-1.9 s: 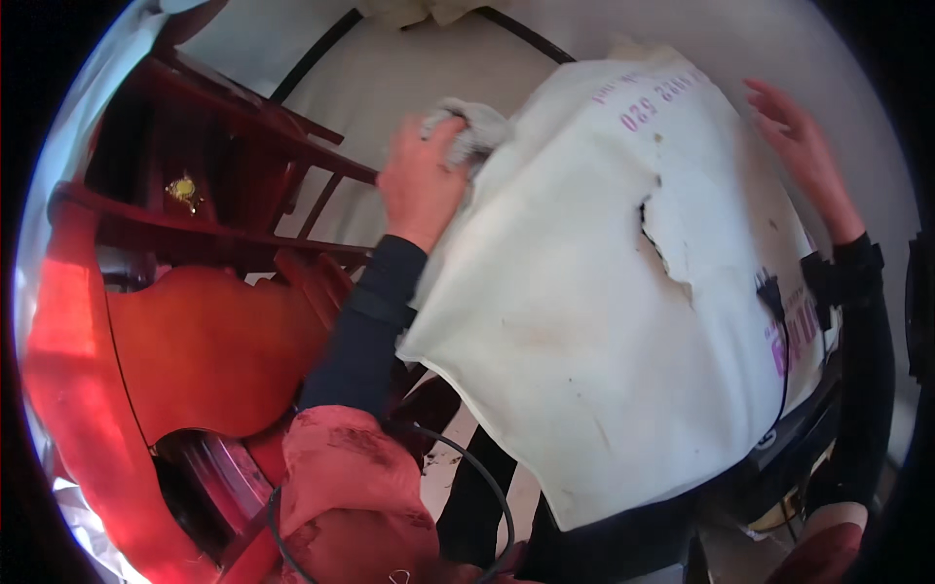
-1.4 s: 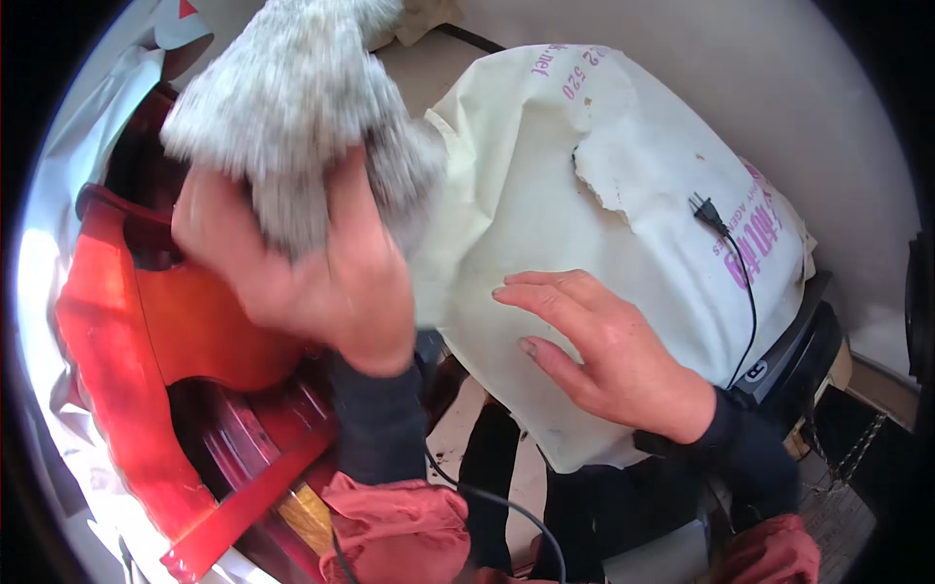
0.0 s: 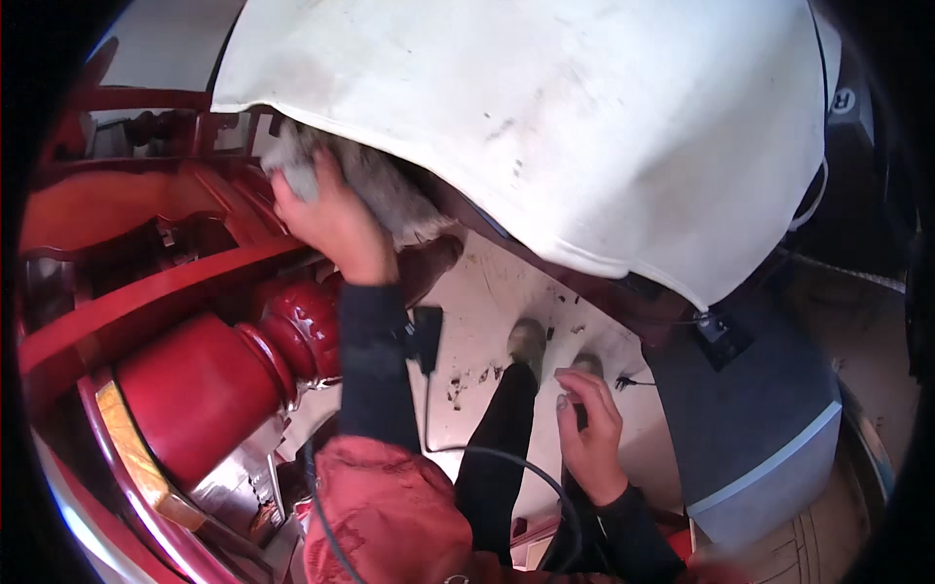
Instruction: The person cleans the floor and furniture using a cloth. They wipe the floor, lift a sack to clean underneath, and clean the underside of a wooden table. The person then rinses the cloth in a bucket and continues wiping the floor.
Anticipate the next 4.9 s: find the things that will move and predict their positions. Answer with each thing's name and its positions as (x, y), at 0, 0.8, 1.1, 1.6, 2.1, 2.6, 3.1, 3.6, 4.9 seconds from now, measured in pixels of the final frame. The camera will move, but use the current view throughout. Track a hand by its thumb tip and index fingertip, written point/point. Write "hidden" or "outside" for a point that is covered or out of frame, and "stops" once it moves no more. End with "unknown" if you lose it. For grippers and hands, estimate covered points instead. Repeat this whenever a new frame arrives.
gray cleaning cloth: (362, 178) (505, 255) (599, 274) (519, 280) (463, 288) (368, 186) (447, 227) (437, 125) (439, 186)
left hand: (324, 150)/(295, 148) (492, 212)/(457, 182) (579, 323)/(589, 289) (511, 318)/(508, 289) (463, 321)/(465, 270) (396, 356)/(389, 343) (379, 333)/(346, 340) (397, 323)/(341, 341) (387, 327)/(341, 347)
right hand: (565, 401)/(564, 380) (552, 401)/(547, 383) (583, 329)/(584, 311) (539, 294)/(546, 262) (454, 332)/(474, 241) (332, 173)/(287, 128) (467, 235)/(438, 215) (446, 136)/(434, 110) (451, 203)/(426, 185)

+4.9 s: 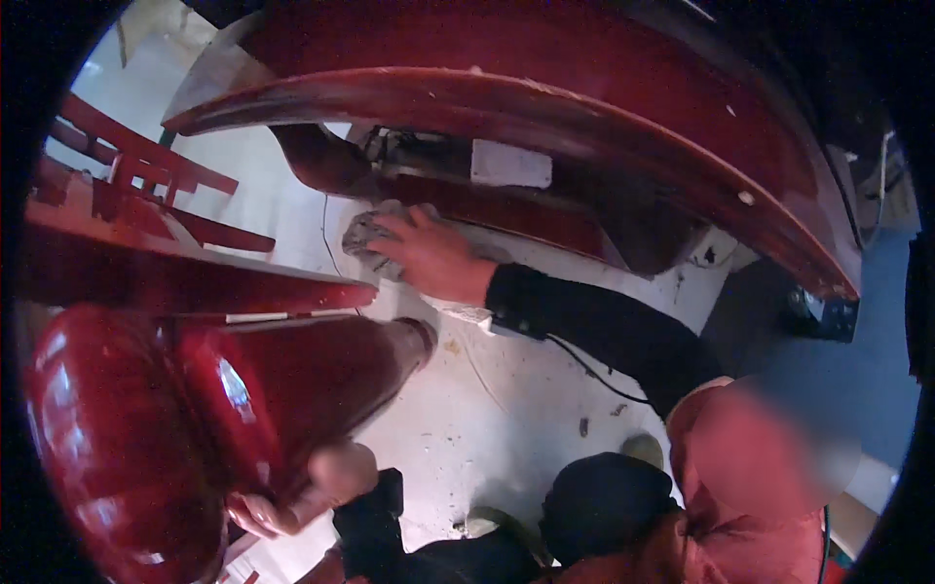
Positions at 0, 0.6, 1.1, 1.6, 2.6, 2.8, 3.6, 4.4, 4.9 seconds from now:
gray cleaning cloth: (383, 245) (419, 247) (536, 411) (487, 334) (576, 325) (579, 411) (559, 310) (638, 321) (637, 281)
left hand: (311, 466)/(230, 505) (323, 472)/(242, 512) (317, 421)/(241, 454) (318, 428)/(239, 459) (320, 451)/(230, 464) (315, 432)/(236, 453) (320, 444)/(227, 454) (298, 438)/(219, 451) (301, 432)/(217, 449)
right hand: (401, 269)/(363, 246) (430, 259)/(399, 242) (536, 416)/(500, 415) (474, 381)/(451, 360) (599, 356)/(575, 323) (613, 403)/(581, 383) (597, 320)/(582, 301) (661, 337)/(668, 312) (676, 212)/(694, 192)

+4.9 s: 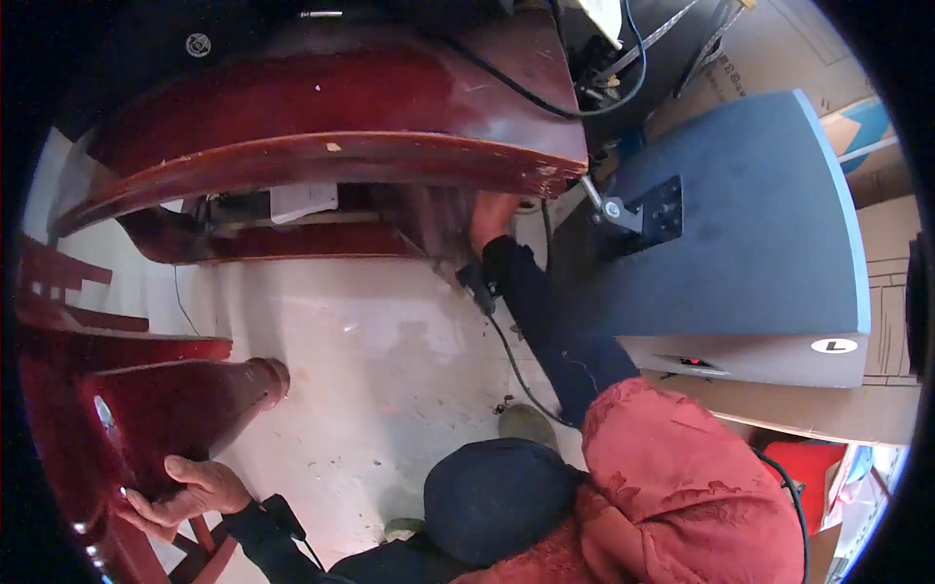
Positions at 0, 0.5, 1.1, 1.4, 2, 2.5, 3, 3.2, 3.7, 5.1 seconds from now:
gray cleaning cloth: (456, 266) (461, 322) (468, 387) (486, 274) hidden hidden (470, 364) (480, 315) hidden (483, 366)
gray cable: hidden hidden (449, 293) (403, 304) stops
left hand: (164, 457)/(120, 485) (167, 478)/(133, 511) (175, 451)/(133, 476) (171, 451)/(131, 478) (180, 469)/(144, 508) (181, 454)/(145, 493) (180, 448)/(143, 480) (177, 450)/(140, 478) (177, 475)/(147, 515) (181, 447)/(139, 484)
right hand: (477, 190)/(491, 165) (489, 198)/(492, 173) (483, 363)/(474, 337) (509, 264)/(518, 237) (513, 181)/(516, 159) (513, 211)/(517, 187) (489, 330)/(480, 306) (502, 273)/(510, 245) (520, 177)/(532, 159) (508, 351)/(493, 339)

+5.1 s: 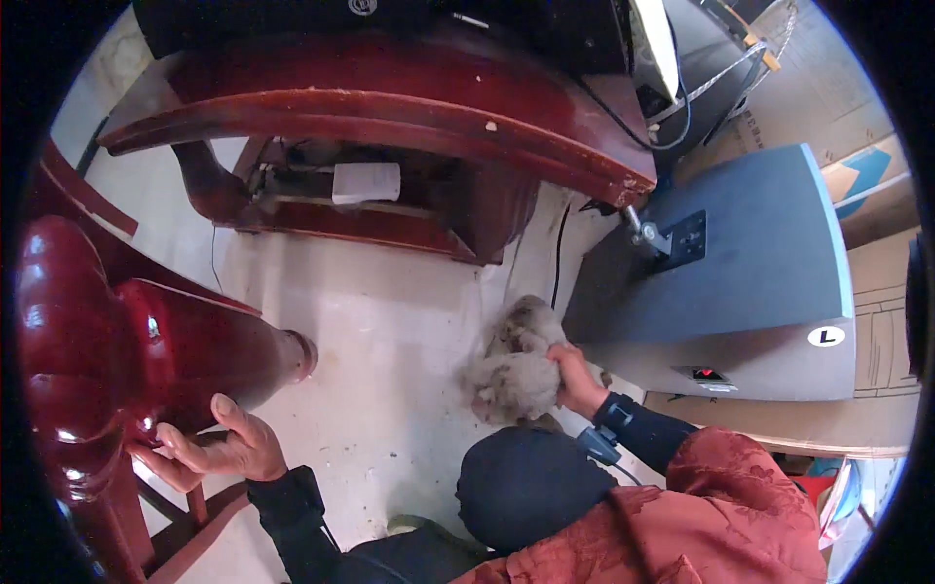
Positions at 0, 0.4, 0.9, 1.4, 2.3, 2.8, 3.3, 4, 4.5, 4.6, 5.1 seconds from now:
gray cleaning cloth: (514, 368) (517, 374) (474, 364) (475, 355) (451, 377) (514, 359) (534, 270) hidden hidden hidden (489, 299)
left hand: (214, 388)/(152, 418) (413, 370)/(407, 347) (451, 397)/(449, 363) (409, 415)/(418, 394) (435, 380)/(452, 367) (458, 381)/(472, 369) (428, 372)/(436, 361) (417, 367)/(424, 360) (403, 385)/(411, 378) (419, 382)/(424, 375) (433, 367)/(423, 340)
right hand: (541, 356)/(527, 344) (550, 364)/(523, 357) (507, 357)/(484, 343) (531, 346)/(498, 337) (468, 377)/(451, 305) (523, 335)/(526, 299) (550, 195)/(557, 187) (553, 190)/(565, 178) (551, 197)/(564, 180) (548, 207)/(562, 188) (505, 275)/(514, 243)

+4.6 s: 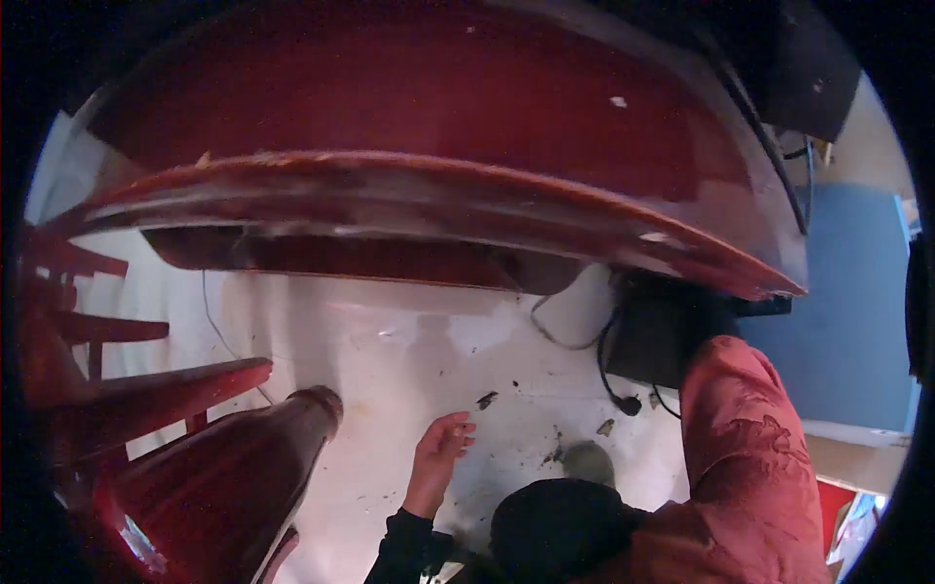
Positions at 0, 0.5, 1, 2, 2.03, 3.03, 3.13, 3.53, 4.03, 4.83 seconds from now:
gray cleaning cloth: hidden (530, 318) (576, 342) (579, 403) (586, 397) (541, 338) (525, 336) (515, 339) (488, 349) (470, 418)
gray cable: (549, 336) (549, 336) (514, 437) (550, 364) (554, 376) (403, 520) (402, 514) (412, 495) (404, 538) (394, 569)
left hand: (461, 429)/(465, 416) (476, 410)/(462, 378) (457, 431)/(457, 410) (545, 453)/(542, 422) (550, 456)/(550, 426) (338, 583)/(373, 538) (335, 574)/(370, 532) (348, 530)/(383, 493) (351, 556)/(373, 502) (356, 552)/(366, 494)
right hand: (591, 205)/(604, 182) (548, 289)/(556, 252) (606, 349)/(617, 292) (597, 385)/(578, 364) (602, 379)/(583, 358) (551, 307)/(566, 281) (531, 318)/(548, 290) (514, 332)/(520, 306) (466, 326)/(442, 293) (425, 399)/(390, 384)

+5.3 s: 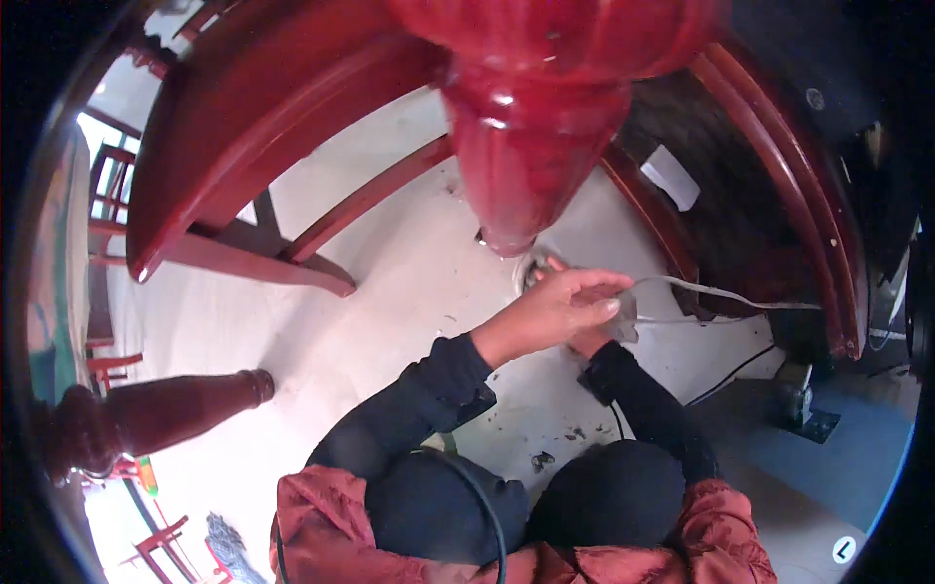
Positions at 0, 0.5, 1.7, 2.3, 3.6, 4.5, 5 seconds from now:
gray cleaning cloth: (606, 311) (544, 351) (439, 225) (405, 210) (444, 133) (434, 307) (415, 260)
gray cable: (657, 282) (655, 309) stops
left hand: (612, 309)/(626, 285) (481, 312)/(491, 302) (351, 272)/(330, 265) (393, 314)/(347, 292) (470, 144)/(458, 126) (432, 311)/(443, 282) (416, 259)/(416, 240)
right hand: (536, 310)/(541, 267) (558, 349)/(531, 312) (417, 176)/(419, 146) (406, 207)/(399, 173) (587, 373)/(579, 343) (547, 368)/(537, 341) (584, 374)/(582, 347)

